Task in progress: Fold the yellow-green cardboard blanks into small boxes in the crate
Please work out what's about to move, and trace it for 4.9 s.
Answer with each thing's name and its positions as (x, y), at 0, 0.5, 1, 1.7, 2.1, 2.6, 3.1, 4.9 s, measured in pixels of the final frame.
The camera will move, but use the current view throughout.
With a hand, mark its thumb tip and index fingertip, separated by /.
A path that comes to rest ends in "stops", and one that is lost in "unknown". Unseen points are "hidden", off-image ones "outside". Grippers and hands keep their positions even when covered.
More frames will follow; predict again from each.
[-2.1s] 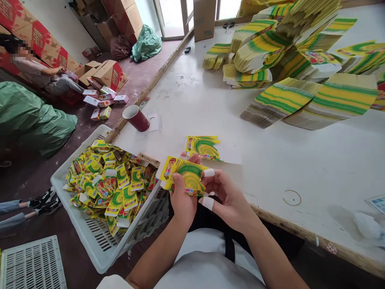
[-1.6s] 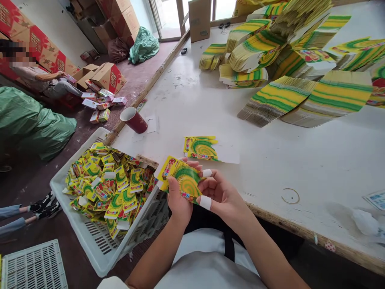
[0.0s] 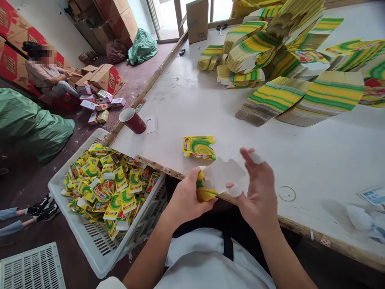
yellow-green cardboard box blank: (208, 183) (210, 185) (206, 182) (124, 166) (96, 185) stops
yellow-green cardboard box blank: (200, 148) (200, 148) (200, 148) (200, 148) (198, 150) (198, 166) (199, 166) (191, 182)
left hand: (217, 199)/(208, 172) (216, 199)/(212, 175) (208, 193)/(202, 175) (124, 176)/(147, 163) (164, 164)/(172, 161) (184, 164)/(180, 162) (186, 166)/(182, 162) (177, 184)/(189, 164)
right hand: (222, 181)/(234, 157) (208, 190)/(202, 169) (216, 187)/(204, 181) (209, 163)/(212, 146) (216, 161)/(211, 149) (218, 168)/(211, 157) (215, 177)/(205, 170) (201, 197)/(200, 168)

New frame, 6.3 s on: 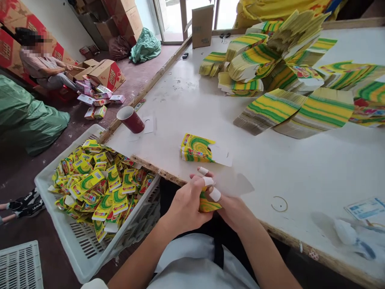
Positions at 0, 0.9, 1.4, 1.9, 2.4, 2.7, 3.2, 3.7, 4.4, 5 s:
yellow-green cardboard box blank: (208, 199) (198, 186) (195, 179) hidden hidden hidden hidden hidden hidden hidden
yellow-green cardboard box blank: (199, 146) (199, 146) (199, 146) (197, 147) (169, 178) (190, 174) (197, 186) (207, 193) (198, 185) (114, 168)
left hand: (210, 206)/(213, 184) (200, 198)/(193, 177) (196, 190)/(190, 171) (130, 168)/(150, 164) (146, 166)/(167, 167) (186, 171)/(186, 167) (208, 201)/(198, 173) (208, 202)/(206, 185) (202, 197)/(193, 176) (108, 184)/(139, 165)
right hand: (208, 183)/(197, 168) (206, 195)/(197, 191) (200, 183)/(199, 163) (213, 163)/(206, 150) (180, 201)/(180, 181) (206, 180)/(202, 175) (211, 189)/(210, 172) (204, 189)/(201, 165) (208, 191)/(198, 179) (207, 164)/(210, 149)

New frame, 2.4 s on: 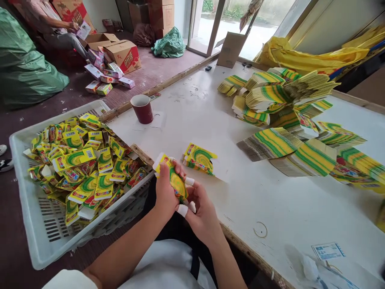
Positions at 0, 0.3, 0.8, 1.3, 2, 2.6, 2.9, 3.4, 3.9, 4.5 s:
yellow-green cardboard box blank: (173, 178) (193, 180) (195, 192) (204, 202) (197, 192) (120, 152) hidden hidden hidden hidden
yellow-green cardboard box blank: (200, 158) (200, 158) (200, 158) (200, 158) (200, 158) (200, 158) (201, 158) (175, 184) (201, 182) (212, 207)
left hand: (161, 160)/(175, 167) (195, 177)/(192, 172) (203, 210)/(200, 181) (201, 211)/(205, 194) (198, 205)/(194, 182) (113, 167)/(145, 157) (167, 167)/(173, 164) (169, 171)/(180, 175) (181, 172)/(190, 169) (213, 218)/(211, 186)
right hand: (177, 204)/(182, 183) (206, 190)/(203, 184) (213, 200)/(220, 184) (207, 199)/(205, 174) (206, 201)/(201, 187) (209, 174)/(215, 161) (213, 177)/(212, 162) (177, 208)/(185, 183) (214, 192)/(208, 188) (213, 192)/(221, 170)

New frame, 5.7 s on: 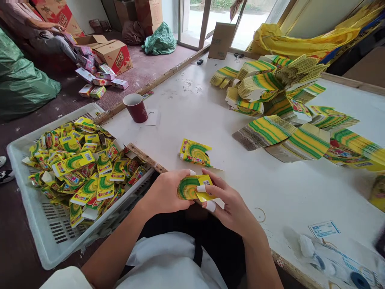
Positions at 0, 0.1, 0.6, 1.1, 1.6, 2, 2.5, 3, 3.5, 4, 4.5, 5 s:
yellow-green cardboard box blank: (195, 188) (195, 187) (109, 153) hidden hidden hidden hidden hidden hidden hidden hidden hidden
yellow-green cardboard box blank: (196, 151) (196, 151) (195, 151) (205, 142) (208, 139) (209, 137) (186, 170) (195, 172) (192, 191) (207, 200) (199, 188) (192, 187)
left hand: (193, 199)/(195, 176) (193, 199)/(194, 177) (108, 162)/(138, 154) (178, 164)/(179, 161) (197, 162)/(197, 156) (198, 163)/(198, 157) (176, 158)/(195, 157) (193, 172)/(195, 163) (194, 189)/(198, 163) (209, 212)/(213, 187) (196, 196)/(197, 172) (188, 199)/(188, 181)
right hand: (201, 199)/(196, 190) (201, 198)/(196, 191) (207, 165)/(206, 152) (209, 170)/(212, 156) (219, 146)/(217, 143) (217, 147)/(219, 144) (192, 189)/(202, 186) (197, 186)/(204, 178) (218, 195)/(205, 198) (208, 186)/(205, 171) (206, 191)/(200, 174) (203, 196)/(194, 191)

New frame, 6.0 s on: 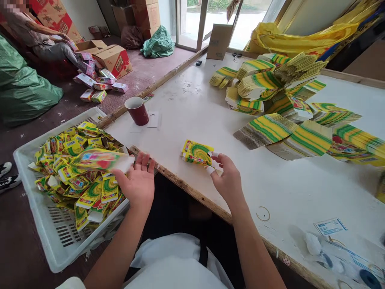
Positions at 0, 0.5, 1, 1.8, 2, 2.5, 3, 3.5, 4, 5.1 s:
yellow-green cardboard box blank: (103, 160) (89, 193) stops
yellow-green cardboard box blank: (199, 153) (185, 166) (192, 173) (207, 194) (206, 193) (204, 186) (200, 188) (202, 189) (101, 166) (101, 166)
yellow-green cardboard box blank: hidden (199, 152) (199, 152) (199, 152) (199, 152) (199, 152) (199, 152) (199, 152) (199, 153) (196, 183)
left hand: (113, 168)/(137, 157) (172, 168)/(179, 160) (190, 176)/(187, 167) (210, 207)/(208, 178) (204, 203)/(207, 186) (195, 199)/(195, 175) (199, 201)/(198, 177) (199, 200)/(200, 183) (115, 155)/(138, 154) (191, 173)/(189, 170)
right hand: (209, 167)/(210, 156) (196, 184)/(198, 167) (196, 188)/(196, 180) (209, 182)/(212, 163) (206, 182)/(204, 165) (212, 192)/(209, 171) (216, 198)/(200, 192) (207, 198)/(199, 187) (212, 166)/(209, 153) (208, 186)/(205, 184)

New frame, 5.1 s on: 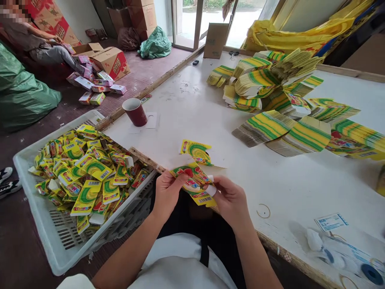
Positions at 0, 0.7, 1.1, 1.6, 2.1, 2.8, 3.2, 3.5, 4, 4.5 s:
yellow-green cardboard box blank: (194, 182) (205, 191) (198, 191) (198, 182) (200, 183) hidden hidden hidden hidden hidden
yellow-green cardboard box blank: (196, 151) (196, 151) (196, 151) (196, 151) (196, 151) (197, 151) (168, 176) (180, 177) (190, 173) (193, 175)
left hand: (189, 172)/(187, 169) (209, 204)/(206, 174) (201, 198)/(201, 175) (201, 195)/(193, 174) (201, 197)/(194, 174) (156, 159)/(156, 156) (160, 171)/(176, 161) (192, 179)/(182, 167) (188, 167)/(192, 166) (188, 170)/(195, 172)
right hand: (207, 184)/(203, 183) (208, 178)/(206, 163) (199, 194)/(195, 170) (206, 190)/(197, 182) (201, 191)/(205, 170) (209, 165)/(209, 152) (177, 202)/(185, 175) (184, 194)/(190, 183) (196, 184)/(201, 180) (196, 190)/(204, 188)

